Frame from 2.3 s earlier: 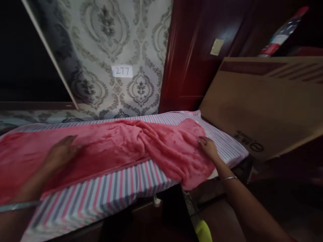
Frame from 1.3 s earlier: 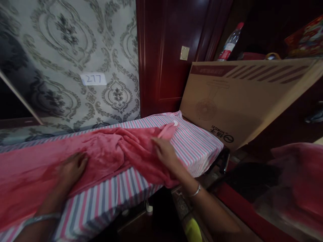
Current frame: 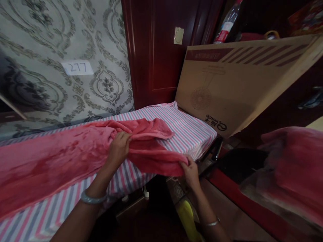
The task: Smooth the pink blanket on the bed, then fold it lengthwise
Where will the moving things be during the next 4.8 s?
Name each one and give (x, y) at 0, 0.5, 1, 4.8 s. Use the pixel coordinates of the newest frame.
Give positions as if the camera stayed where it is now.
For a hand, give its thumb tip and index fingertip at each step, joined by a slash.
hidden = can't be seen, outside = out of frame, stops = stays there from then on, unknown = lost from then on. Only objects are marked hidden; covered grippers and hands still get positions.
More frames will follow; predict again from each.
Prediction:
left hand: (129, 137)/(133, 138) (115, 142)/(118, 141) (115, 142)/(117, 141) (106, 167)/(112, 166)
right hand: (179, 159)/(180, 158) (174, 155)/(172, 153) (170, 149)/(169, 147) (196, 118)/(196, 121)

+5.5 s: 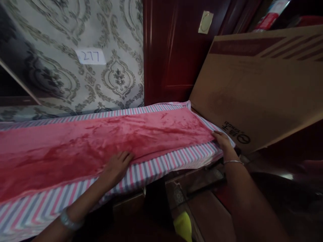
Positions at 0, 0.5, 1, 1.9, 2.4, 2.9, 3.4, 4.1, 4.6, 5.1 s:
pink fleece blanket: (98, 144) (101, 144) (100, 144) (107, 144) (116, 147) (119, 153) (122, 146) (129, 140) (131, 136) (133, 135)
left hand: (125, 162)/(133, 156) (142, 156)/(142, 158) (146, 148)/(147, 152) (159, 160)/(164, 147) (127, 117)/(129, 116) (122, 117)/(118, 120) (121, 113)/(119, 115) (122, 114)/(120, 116) (122, 112)/(120, 116) (141, 111)/(137, 114)

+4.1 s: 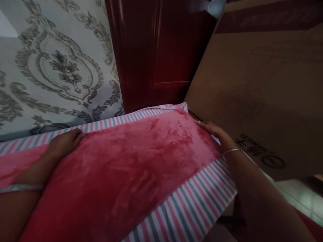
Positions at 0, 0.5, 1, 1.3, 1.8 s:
pink fleece blanket: (96, 185) (100, 178) (105, 173) (109, 170) (115, 169)
left hand: (83, 135)/(81, 138) (83, 133)/(81, 138) (118, 126)/(113, 131) (123, 126)/(120, 129) (120, 124)/(118, 126)
right hand: (196, 122)/(196, 127) (203, 130)/(203, 134) (196, 124)/(196, 125) (184, 113)/(184, 113) (181, 110)/(181, 110)

